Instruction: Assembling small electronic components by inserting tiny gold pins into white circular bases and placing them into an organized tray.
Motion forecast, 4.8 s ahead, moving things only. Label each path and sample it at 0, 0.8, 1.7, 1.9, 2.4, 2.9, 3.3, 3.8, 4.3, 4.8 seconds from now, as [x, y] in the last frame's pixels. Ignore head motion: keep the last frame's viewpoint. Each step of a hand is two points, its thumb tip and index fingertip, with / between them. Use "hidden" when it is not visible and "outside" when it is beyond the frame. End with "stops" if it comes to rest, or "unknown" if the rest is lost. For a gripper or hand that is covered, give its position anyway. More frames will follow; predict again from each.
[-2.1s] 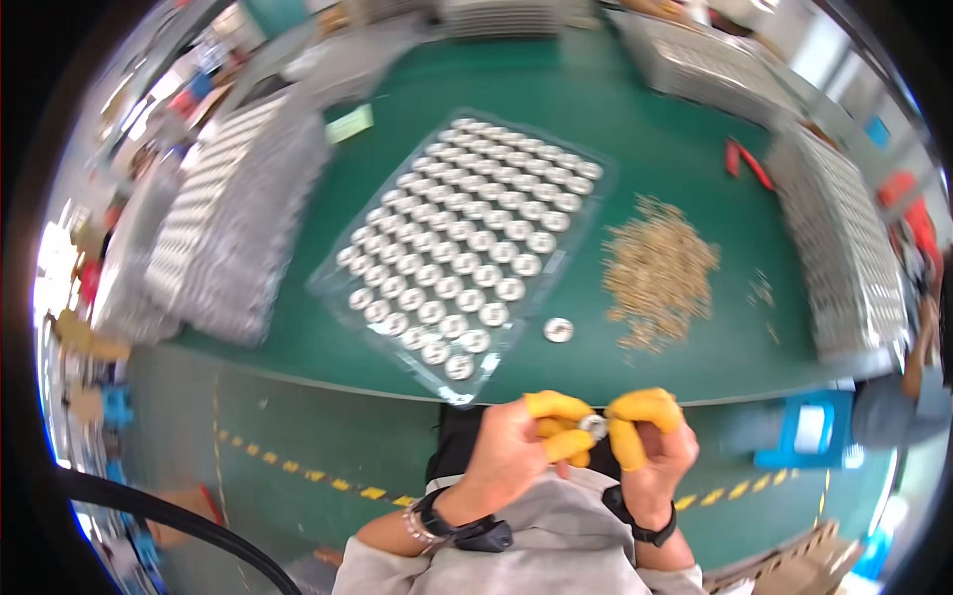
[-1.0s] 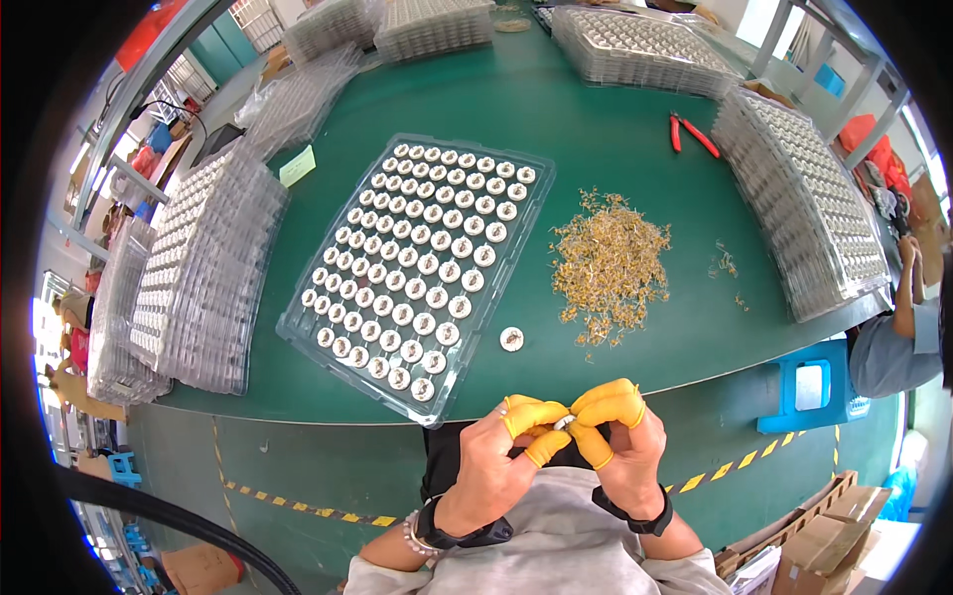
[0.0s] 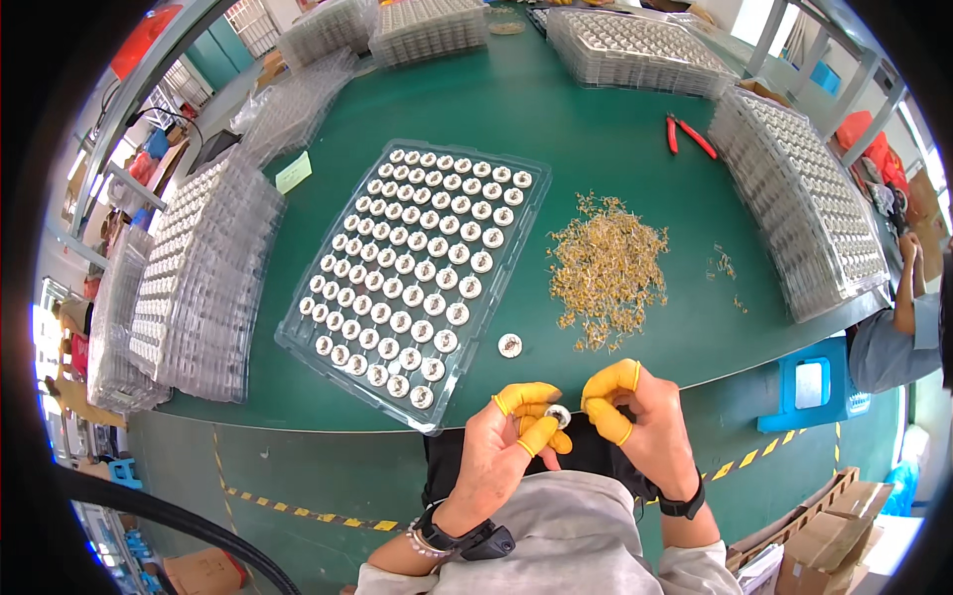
white circular base: [557, 416] [568, 426] [517, 420] [414, 376] [302, 335] [307, 336] stops
left hand: [553, 418]/[558, 398] [565, 437]/[564, 417] [507, 426]/[511, 413] [415, 375]/[414, 360] [305, 327]/[298, 322] [310, 321]/[305, 319] [316, 292]/[311, 282] [310, 292]/[307, 282] stops
right hand: [589, 403]/[595, 391] [583, 418]/[587, 411] [604, 384]/[613, 368] [637, 352]/[645, 341] [640, 343]/[646, 338] [635, 332]/[639, 324] [626, 335]/[636, 329] [638, 336]/[643, 328] [652, 336]/[657, 327] [654, 335]/[657, 326]

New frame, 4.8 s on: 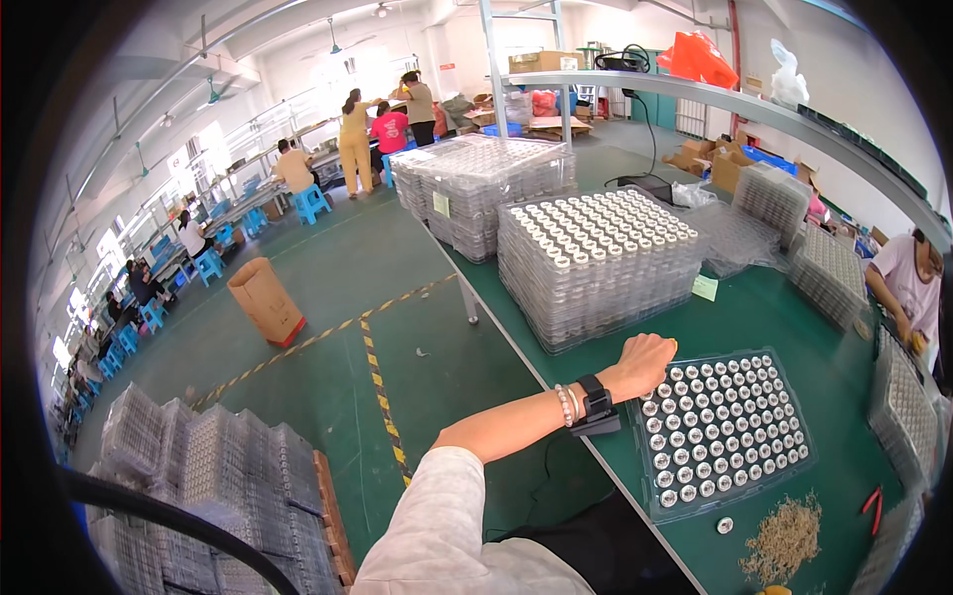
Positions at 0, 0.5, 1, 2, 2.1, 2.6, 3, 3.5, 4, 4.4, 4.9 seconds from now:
white circular base: hidden hidden [676, 370] [724, 589] [722, 588] [722, 583] [721, 579] [731, 570] [726, 579] [721, 583] [733, 592]
left hand: [651, 367]/[659, 361] [649, 367]/[652, 365] [651, 365]/[651, 355] [699, 591]/[707, 584] [698, 590]/[707, 583] [692, 590]/[702, 581] [691, 585]/[703, 577] [704, 570]/[716, 569] [701, 581]/[713, 577] [696, 585]/[711, 583] [692, 584]/[703, 579]
right hand: [763, 592]/[770, 588] [758, 594]/[764, 590] outside outside/[717, 593] outside/[716, 593] [700, 594]/[718, 590] outside/[728, 592] [731, 594]/[741, 593] outside outside outside

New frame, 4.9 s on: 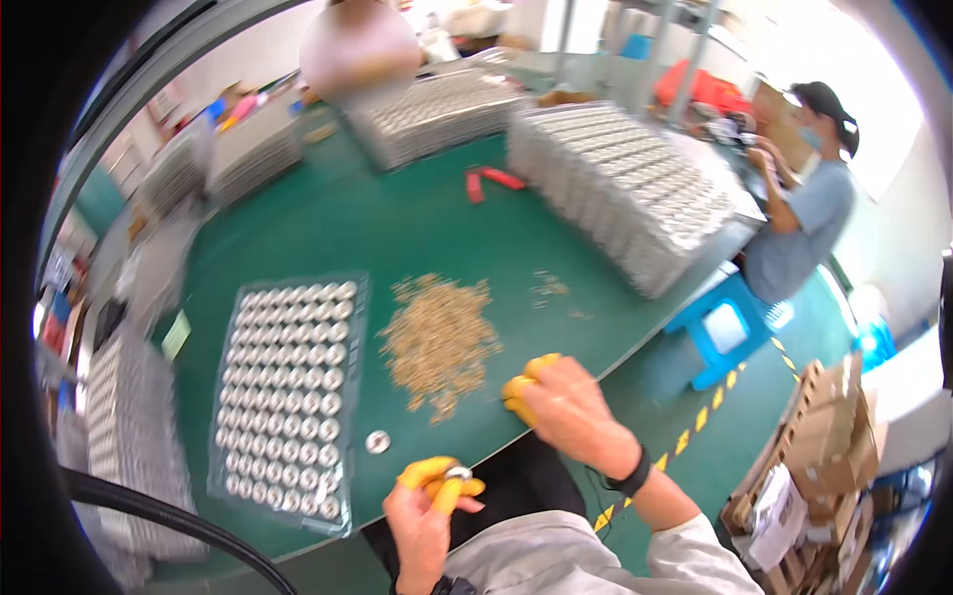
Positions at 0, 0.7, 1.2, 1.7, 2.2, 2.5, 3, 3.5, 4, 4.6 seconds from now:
white circular base: [459, 475] [466, 475] [486, 481] [481, 485] [478, 486] [481, 489] [484, 487] [361, 492] [222, 473] hidden
left hand: [453, 480]/[451, 464] [460, 479]/[458, 468] [484, 489]/[482, 473] [480, 493]/[479, 479] [486, 495]/[480, 480] [489, 498]/[480, 484] [488, 498]/[477, 485] [358, 497]/[350, 483] [219, 475]/[215, 473] [227, 462]/[220, 456]
right hand: [520, 405]/[522, 400] [528, 444]/[524, 431] [504, 472]/[503, 461] [495, 477]/[498, 466] [490, 486]/[490, 478] [492, 491]/[492, 480] [495, 486]/[492, 472] [505, 394]/[510, 383] [525, 384]/[525, 378] [531, 382]/[529, 374]

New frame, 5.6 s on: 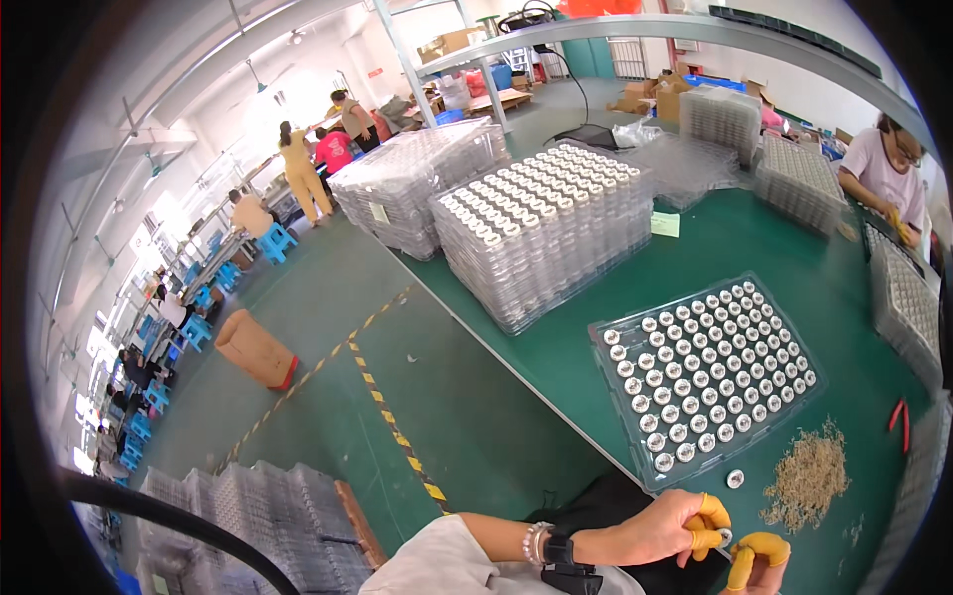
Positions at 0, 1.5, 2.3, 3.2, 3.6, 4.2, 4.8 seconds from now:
white circular base: [724, 537] [721, 544] [720, 520] [723, 531] [726, 533] [726, 545] [725, 558]
left hand: [724, 534]/[725, 530] [706, 551]/[717, 537] [716, 517]/[728, 511] [716, 531]/[730, 523] [717, 535]/[728, 528] [715, 546]/[724, 539] [711, 561]/[721, 553]
right hand: [747, 545]/[752, 541] [715, 550]/[736, 545] [767, 541]/[778, 532] [774, 557]/[786, 550] [775, 553]/[784, 552] [773, 562]/[783, 557] [728, 569]/[737, 564]

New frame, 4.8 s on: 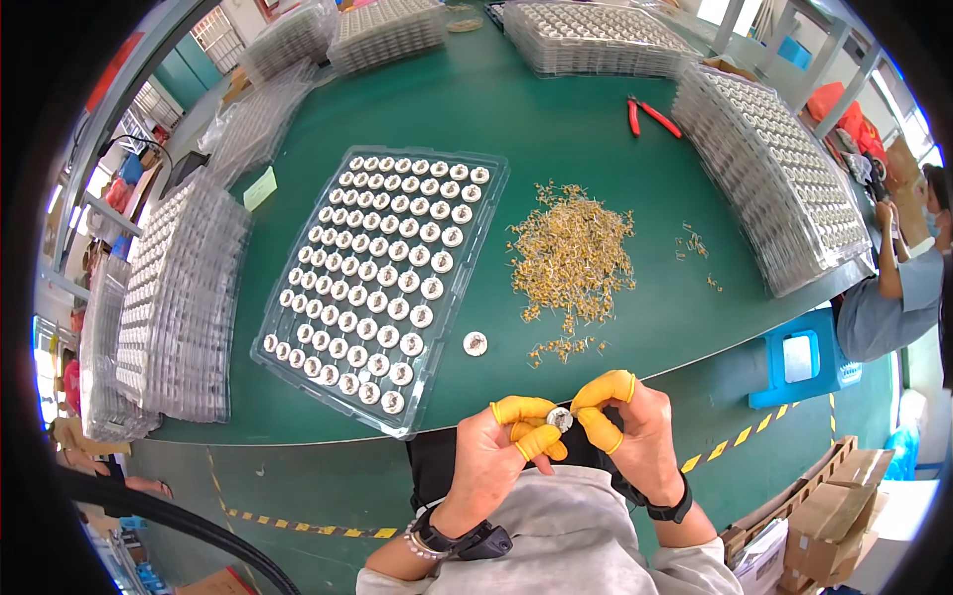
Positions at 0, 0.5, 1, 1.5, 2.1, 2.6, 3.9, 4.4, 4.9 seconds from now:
white circular base: [560, 419] [559, 419] [558, 427] [429, 402] [287, 321] [283, 323] stops
white circular base: [305, 333] [305, 333] [305, 333] [305, 333] [305, 333] [305, 333] [329, 366] [547, 410] [562, 407]
left hand: [554, 429]/[557, 411] [554, 431]/[555, 411] [553, 435]/[552, 419] [423, 404]/[422, 389] [279, 319]/[273, 313] [279, 328]/[273, 321] [324, 369]/[315, 349] [540, 415]/[544, 395] [554, 413]/[557, 395]
right hand: [583, 415]/[585, 406] [576, 415]/[579, 407] [569, 427]/[575, 414] [611, 348]/[616, 338] [632, 351]/[634, 341] [632, 352]/[636, 345] [629, 344]/[633, 334] [615, 354]/[624, 343] [581, 398]/[585, 384]

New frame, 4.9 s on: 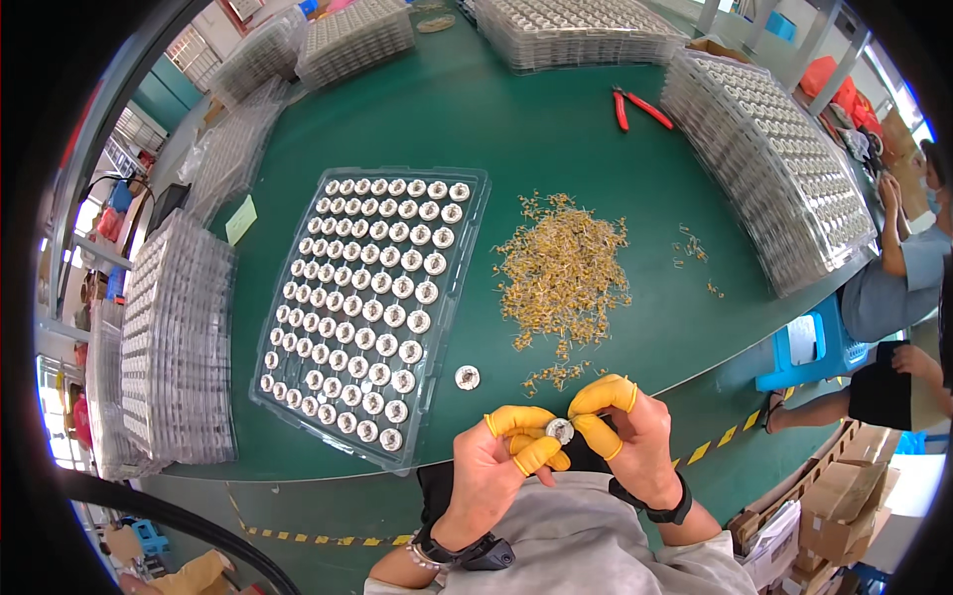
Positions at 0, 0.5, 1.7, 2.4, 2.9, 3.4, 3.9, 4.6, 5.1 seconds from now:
white circular base: [560, 431] [558, 430] [525, 422] [549, 422] [537, 426] [530, 428] [557, 436] [557, 435] [527, 439]
left hand: [551, 440]/[554, 420] [551, 440]/[552, 419] [522, 421]/[533, 399] [543, 426]/[552, 401] [529, 426]/[530, 420] [534, 426]/[533, 417] [555, 446]/[555, 427] [556, 448]/[556, 430] [520, 446]/[521, 429]
right hand: [579, 421]/[582, 408] [573, 426]/[579, 416] [605, 375]/[594, 367] [603, 365]/[606, 357] [559, 418]/[567, 402] [553, 423]/[558, 411] [575, 428]/[582, 420] [572, 434]/[578, 434] [597, 402]/[604, 385]

